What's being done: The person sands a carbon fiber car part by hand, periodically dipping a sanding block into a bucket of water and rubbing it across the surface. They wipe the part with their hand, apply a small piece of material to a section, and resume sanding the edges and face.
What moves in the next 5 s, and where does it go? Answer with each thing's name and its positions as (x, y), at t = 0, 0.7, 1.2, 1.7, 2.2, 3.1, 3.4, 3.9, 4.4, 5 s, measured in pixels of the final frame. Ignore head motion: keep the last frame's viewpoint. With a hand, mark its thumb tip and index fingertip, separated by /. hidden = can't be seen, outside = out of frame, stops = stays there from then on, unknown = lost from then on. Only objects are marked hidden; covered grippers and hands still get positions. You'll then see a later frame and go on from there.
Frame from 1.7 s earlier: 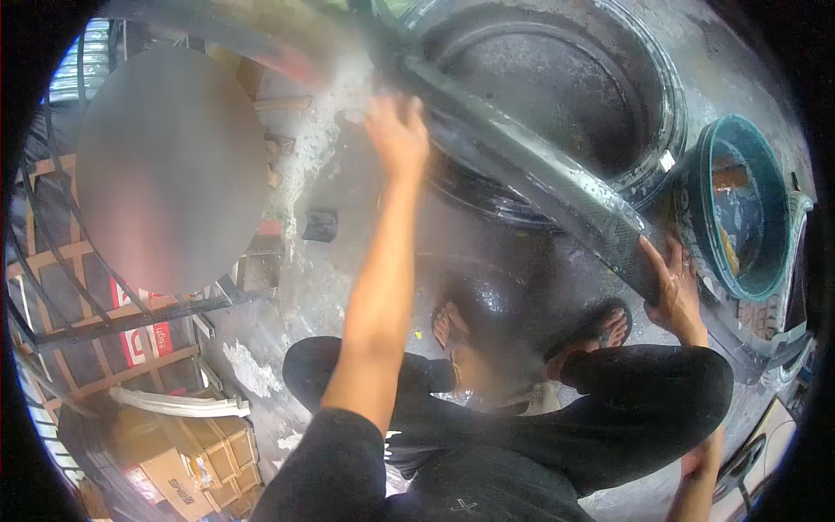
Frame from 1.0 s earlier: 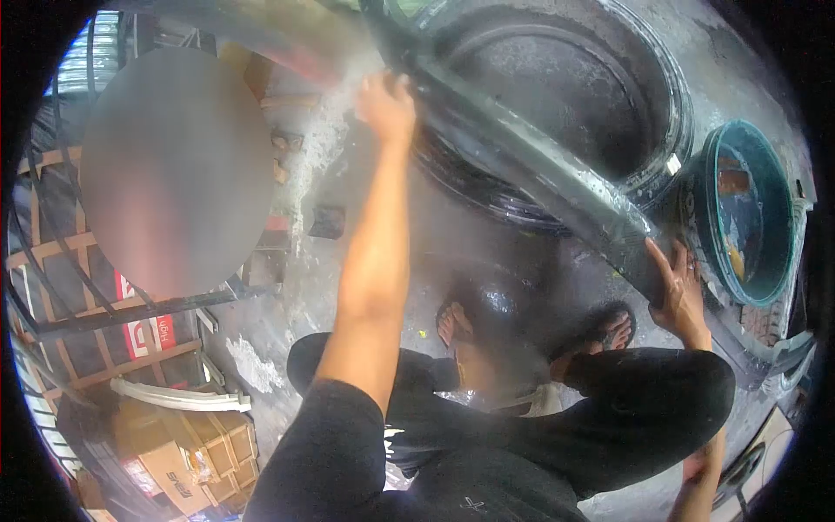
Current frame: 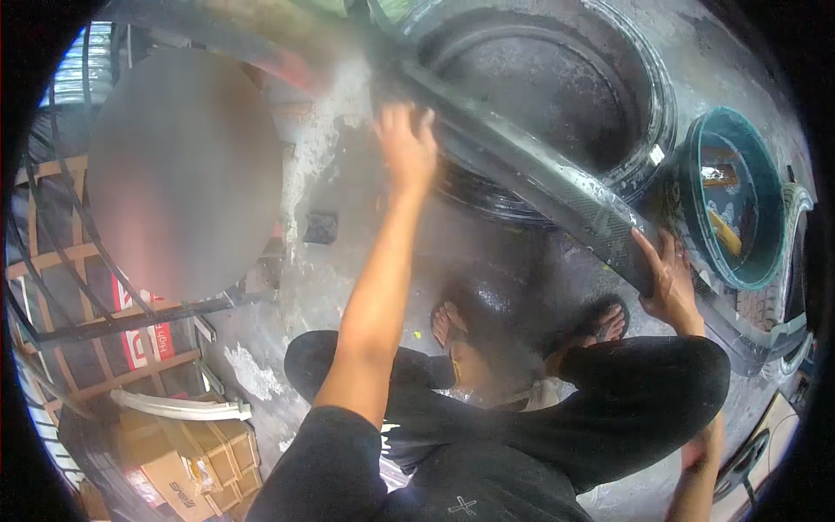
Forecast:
small light grey sanding block: hidden (473, 142) (479, 142) (485, 142) (499, 148) (444, 245) (442, 254) (425, 256) (461, 262) (502, 269)
black sandpaper sheet: hidden (464, 146) (473, 148) (482, 150) (491, 152) (435, 249) (432, 259) (416, 261) (452, 266) (492, 273)
left hand: (430, 112)/(414, 110) (469, 153)/(465, 135) (443, 138)/(442, 121) (462, 163)/(492, 140) (479, 160)/(500, 138) (448, 264)/(429, 233) (445, 278)/(424, 235) (430, 287)/(409, 241) unknown
right hand: (652, 294)/(638, 227) (650, 295)/(636, 229) (652, 296)/(635, 229) (649, 298)/(636, 230) (647, 296)/(636, 229) (707, 197)/(705, 197) (657, 119)/(642, 142) (394, 141)/(383, 96) (605, 290)/(591, 243) (656, 444)/(657, 443)

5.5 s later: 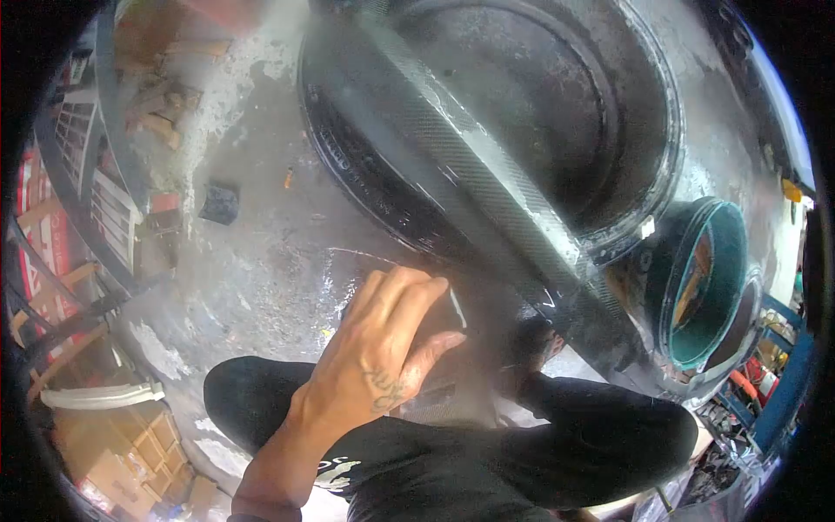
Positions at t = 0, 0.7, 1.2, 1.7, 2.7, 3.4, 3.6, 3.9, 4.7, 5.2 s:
small light grey sanding block: (455, 307) (523, 309) (611, 309) (498, 357) (517, 369) (559, 350) (546, 350) (523, 332) (580, 364) (577, 355)
black sandpaper sheet: (442, 312) (595, 365) (573, 325) (497, 352) (555, 361) (585, 372) (597, 355) (604, 350) (565, 387) (558, 392)
left hand: (453, 341)/(444, 285) (602, 388)/(605, 340) (618, 352)/(594, 266) (514, 338)/(531, 319) (567, 330)/(571, 311) (577, 368)/(579, 319) (569, 358)/(564, 309) (557, 336)/(543, 290) (568, 392)/(590, 322) (553, 396)/(587, 328)
right hand: (571, 456)/(571, 454) (644, 414)/(649, 401) (679, 321)/(671, 323) (718, 295)/(704, 292) (583, 376)/(601, 364) (611, 383)/(616, 351) (611, 361)/(630, 332) (637, 362)/(646, 312) (608, 365)/(598, 352) (589, 365)/(598, 357)

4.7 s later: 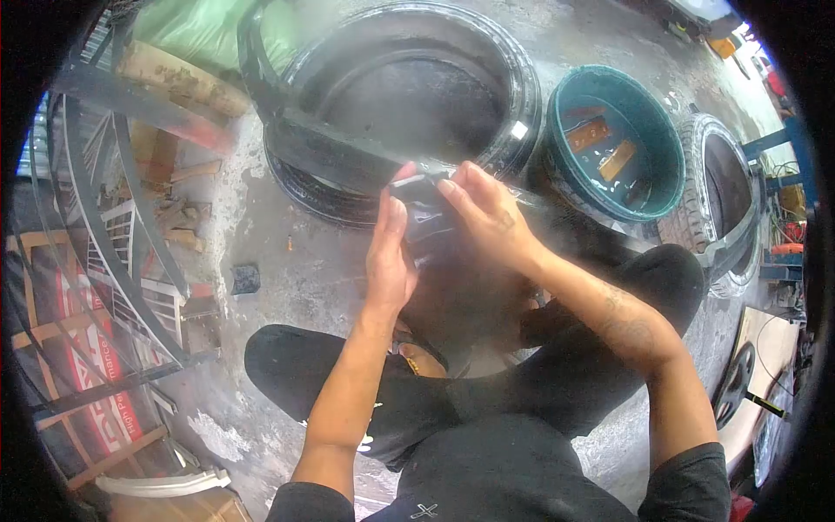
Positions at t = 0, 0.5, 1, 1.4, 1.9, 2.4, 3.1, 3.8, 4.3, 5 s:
small light grey sanding block: (410, 189) (412, 190) (415, 190) (417, 191) (444, 195) (368, 180) hidden hidden hidden (252, 113)
black sandpaper sheet: (428, 219) (430, 229) (424, 229) (423, 208) (434, 207) (360, 197) hidden hidden hidden hidden
left hand: (395, 198)/(407, 168) (389, 206)/(416, 176) (384, 210)/(418, 179) (415, 206)/(402, 171) (459, 223)/(420, 177) (380, 192)/(356, 180) (290, 154)/(281, 145) (291, 154)/(285, 144) (269, 121)/(257, 132) (270, 120)/(260, 132)
right hand: (443, 185)/(451, 192) (438, 198)/(451, 194) (435, 199)/(441, 177) (438, 188)/(444, 160) (430, 220)/(436, 203) (422, 220)/(432, 153) (406, 212)/(393, 144) stops

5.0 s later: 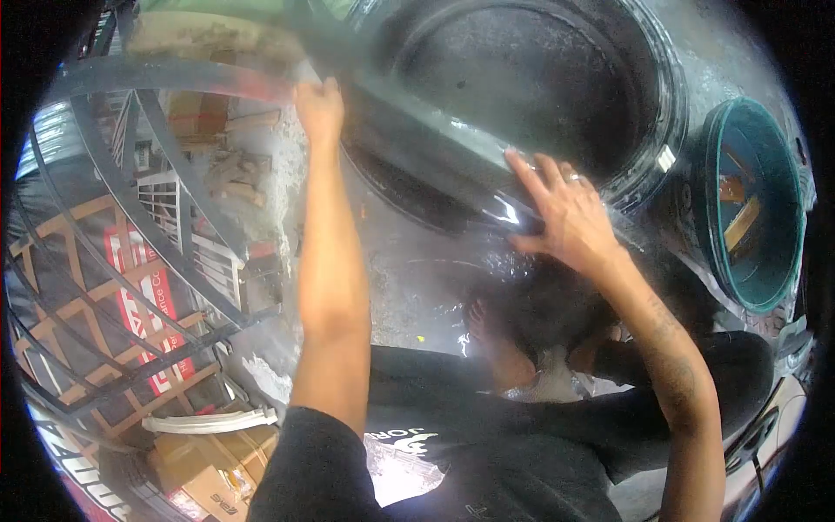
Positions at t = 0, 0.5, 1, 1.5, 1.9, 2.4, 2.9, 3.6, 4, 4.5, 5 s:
left hand: (333, 84)/(321, 97) (336, 95)/(318, 99) (376, 107)/(360, 97) (357, 86)/(342, 80) (385, 99)/(362, 91) (411, 131)/(391, 116) (369, 126)/(349, 118) (408, 149)/(385, 140) (391, 145)/(369, 137) (368, 138)/(342, 154) (359, 111)/(335, 128)
right hand: (518, 240)/(513, 148) (523, 236)/(515, 143) (524, 239)/(516, 149) (522, 244)/(521, 149) (524, 245)/(528, 149) (524, 245)/(530, 149) (526, 243)/(530, 148) (524, 243)/(530, 146) (524, 247)/(527, 152) stops

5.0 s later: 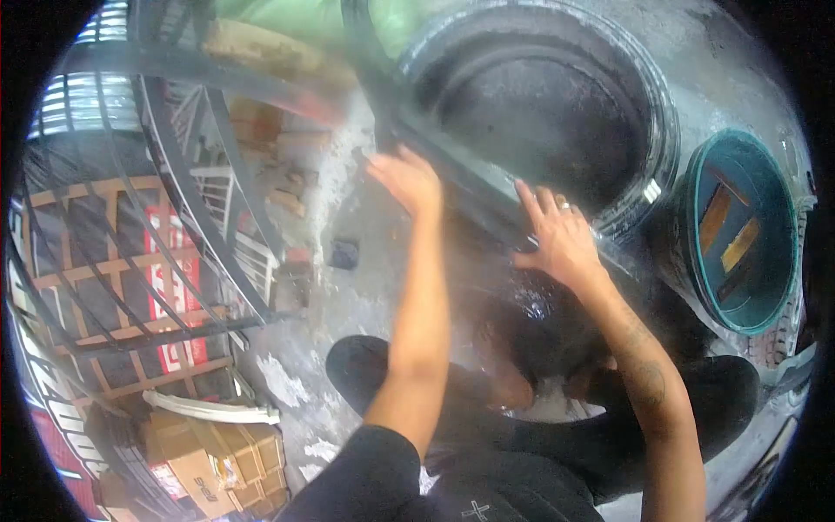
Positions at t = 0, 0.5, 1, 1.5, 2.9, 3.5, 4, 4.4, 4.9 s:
small light grey sanding block: hidden hidden hidden hidden (446, 189) (453, 191) (483, 206) (509, 224) hidden
left hand: (399, 142)/(380, 153) (386, 133)/(366, 141) (445, 181)/(425, 186) (439, 173)/(418, 182) (442, 199)/(452, 175) (438, 193)/(457, 182) (467, 212)/(486, 201) (492, 227)/(511, 221) (534, 261)/(557, 257)
right hand: (521, 263)/(525, 184) (519, 257)/(520, 180) (528, 206)/(538, 174) (541, 201)/(541, 186) (529, 200)/(540, 191) (544, 200)/(539, 186) (560, 188)/(548, 179) (607, 240)/(607, 213) (595, 238)/(600, 206)

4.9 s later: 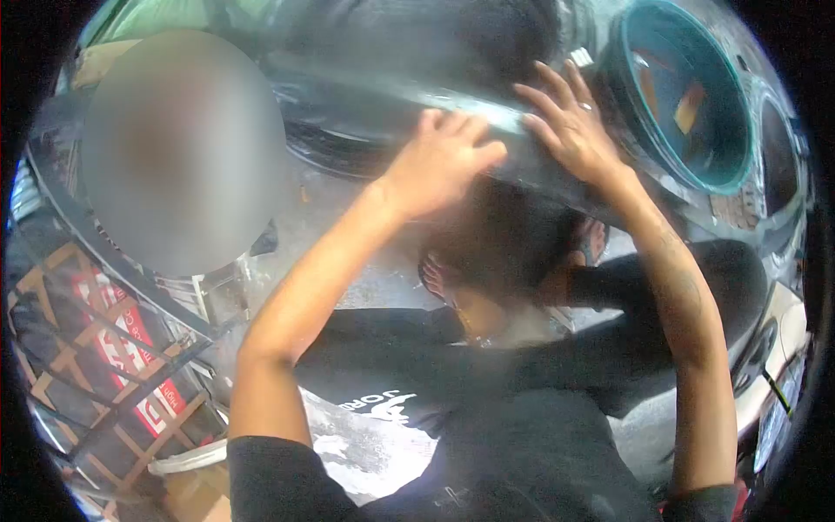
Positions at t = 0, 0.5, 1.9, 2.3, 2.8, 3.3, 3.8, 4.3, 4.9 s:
small light grey sanding block: hidden hidden hidden hidden hidden (350, 190) (266, 92) (569, 208) (314, 159)
black sandpaper sheet: hidden hidden hidden hidden (462, 236) (463, 214) (559, 62) (558, 80) (610, 87)
left hand: (462, 161)/(488, 149) (340, 129)/(355, 110) (335, 123)/(345, 113) (226, 144)/(214, 133) (486, 252)/(433, 212) (321, 187)/(348, 166) (274, 101)/(257, 93) (564, 223)/(555, 201) (309, 157)/(296, 143)
right hand: (527, 120)/(522, 86) (523, 124)/(520, 90) (527, 121)/(522, 90) (526, 123)/(520, 86) (484, 222)/(471, 198) (508, 193)/(486, 172) (618, 71)/(594, 42) (633, 86)/(609, 51) (672, 85)/(652, 63)

